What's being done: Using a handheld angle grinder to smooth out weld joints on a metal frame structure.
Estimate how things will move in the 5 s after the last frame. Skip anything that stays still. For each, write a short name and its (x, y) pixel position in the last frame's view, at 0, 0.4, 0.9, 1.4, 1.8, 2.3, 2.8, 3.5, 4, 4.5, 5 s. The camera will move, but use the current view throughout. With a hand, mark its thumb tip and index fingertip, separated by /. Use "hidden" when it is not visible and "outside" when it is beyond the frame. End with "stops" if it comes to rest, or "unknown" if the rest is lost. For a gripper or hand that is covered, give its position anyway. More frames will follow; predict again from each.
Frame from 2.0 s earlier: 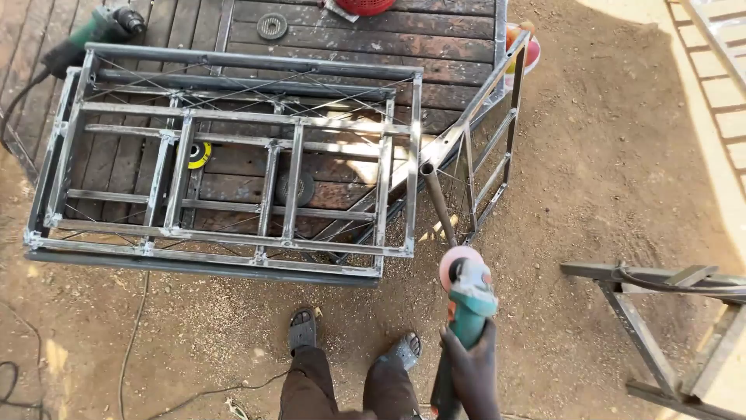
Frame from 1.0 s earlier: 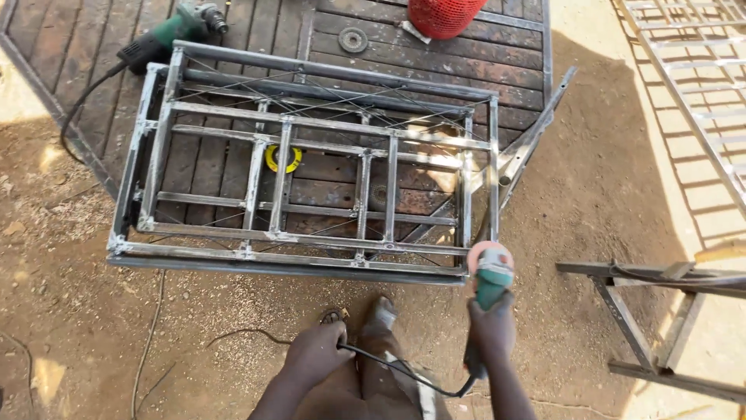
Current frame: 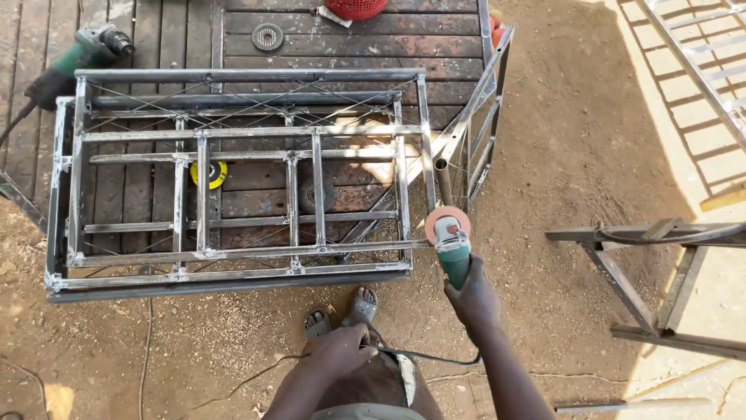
teal angle grinder with pink disc: (455, 258) (460, 255) (463, 259) (458, 256) (453, 260) (363, 272) (320, 293) (329, 284) (329, 282) stops
left hand: (376, 350)/(365, 336) (385, 351)/(373, 338) (390, 348)/(378, 339) (389, 345)/(378, 334) (385, 344)/(373, 339) (340, 337)/(325, 342) (303, 315)/(300, 326) (330, 303)/(337, 317) (332, 296)/(338, 320) (336, 296)/(340, 319) (338, 293)/(344, 313)
right hand: (446, 280)/(468, 260) (452, 282)/(472, 258) (458, 285)/(479, 259) (455, 284)/(474, 259) (452, 285)/(471, 259) (365, 304)/(380, 271) (314, 315)/(336, 304) (312, 310)/(339, 297) (318, 309)/(344, 290) (323, 310)/(346, 290) (326, 308)/(349, 287)

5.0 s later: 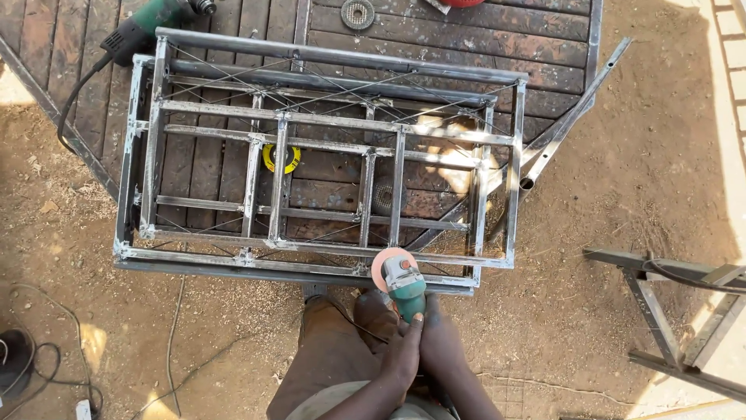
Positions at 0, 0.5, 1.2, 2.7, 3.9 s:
teal angle grinder with pink disc: (408, 294) (406, 301) (409, 298) (276, 275) (173, 262)
left hand: (418, 313)/(412, 327) (415, 319)/(405, 327) (418, 317)/(417, 335) (278, 294)/(293, 304) (174, 278)/(221, 291)
right hand: (400, 323)/(422, 303) (397, 329)/(420, 319) (403, 325)/(422, 307) (267, 309)/(288, 291) (165, 291)/(184, 271)

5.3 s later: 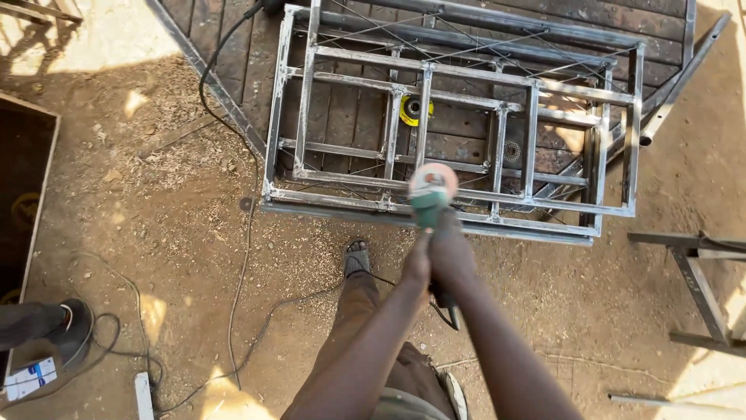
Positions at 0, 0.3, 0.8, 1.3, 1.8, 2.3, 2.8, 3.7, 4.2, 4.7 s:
teal angle grinder with pink disc: (429, 207) (432, 214) (496, 231) (440, 231) (447, 207) (451, 169) (453, 124) (457, 40) (449, 42) (359, 49)
left hand: (443, 216)/(447, 232) (457, 229)/(457, 240) (495, 256)/(498, 269) (469, 248)/(449, 260) (390, 227)/(395, 240) (329, 173)/(315, 173) (327, 171)/(316, 173) (328, 174)/(321, 180) stops
right hand: (435, 237)/(449, 223) (439, 242)/(456, 230) (482, 254)/(503, 244) (440, 257)/(453, 238) (447, 241)/(458, 206) (457, 194)/(461, 157) (462, 151)/(468, 117) (452, 68)/(468, 45) (447, 70)/(461, 48) (358, 75)/(376, 58)

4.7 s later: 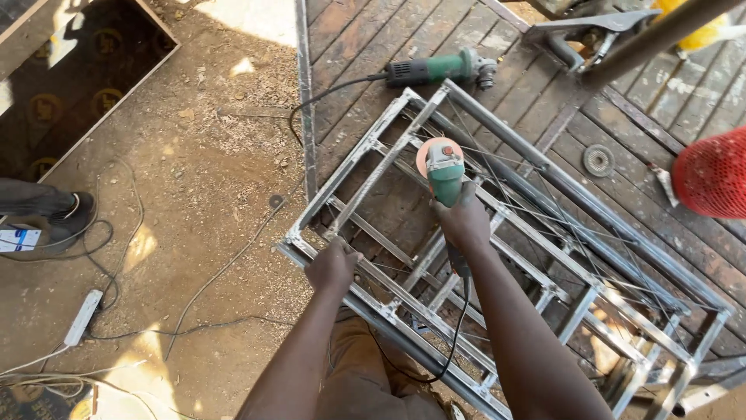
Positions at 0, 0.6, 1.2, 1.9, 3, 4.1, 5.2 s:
teal angle grinder with pink disc: (446, 180) (439, 127) (444, 100) (429, 149) (351, 261) (499, 245) (495, 245)
left hand: (356, 256)/(351, 256) (343, 228)/(329, 216) (336, 252)/(330, 242) (336, 251)/(329, 243) (365, 324)/(371, 328) (418, 336)/(415, 312) (474, 264)/(476, 259)
right hand: (431, 202)/(457, 194) (428, 160)/(453, 139) (430, 135)/(455, 112) (420, 181)/(440, 155) (359, 288)/(366, 248) (473, 263)/(503, 267) (471, 263)/(501, 259)

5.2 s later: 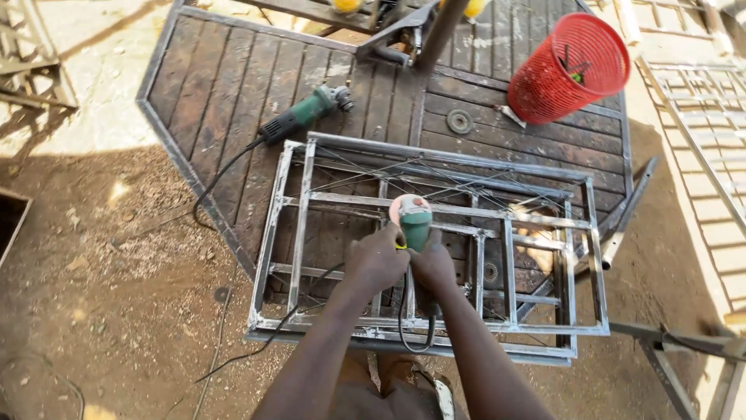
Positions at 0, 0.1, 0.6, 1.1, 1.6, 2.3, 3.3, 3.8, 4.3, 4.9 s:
teal angle grinder with pink disc: (415, 229) (450, 232) (526, 239) (612, 253) (608, 253) (578, 247) (610, 242) (626, 212) (641, 228) (637, 342)
left hand: (405, 254)/(406, 249) (432, 260)/(428, 254) (539, 285)/(515, 296) (610, 303)/(581, 296) (571, 298)/(558, 281) (578, 281)/(566, 285) (528, 281)/(504, 273) (529, 278)/(506, 272) (524, 281)/(499, 275) (520, 284)/(496, 277)
right hand: (408, 252)/(428, 235) (434, 254)/(456, 240) (511, 260)/(525, 251) (573, 266)/(579, 267) (583, 262)/(594, 269) (553, 261)/(563, 261) (589, 252)/(612, 257) (613, 213)/(617, 222) (630, 233)/(627, 229) (623, 348)/(638, 355)

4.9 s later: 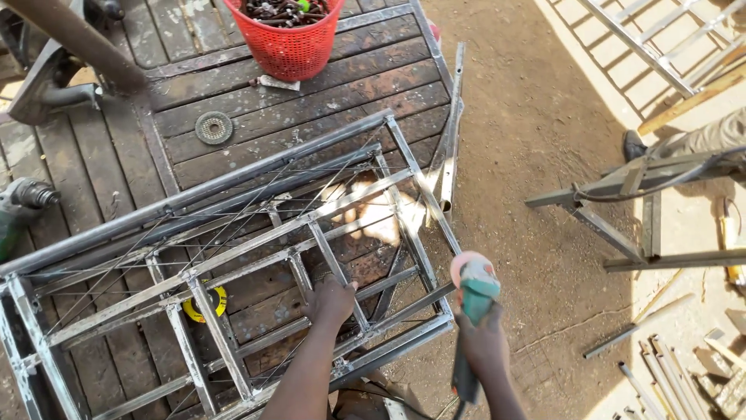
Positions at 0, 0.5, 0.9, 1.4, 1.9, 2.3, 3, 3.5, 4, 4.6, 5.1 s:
teal angle grinder with pink disc: (477, 296) (493, 313) (479, 329) (474, 325) (491, 309) (488, 311) (488, 327) (519, 360) (502, 334) (500, 323) (495, 320)
right hand: (461, 314)/(484, 306) (465, 322)/(495, 322) (462, 341)/(480, 336) (454, 339)/(468, 338) (474, 329)/(505, 316) (471, 331)/(503, 319) (469, 346)/(492, 339) (532, 386)/(500, 358) (484, 354)/(499, 347) (484, 343)/(505, 339) (482, 341)/(501, 337)

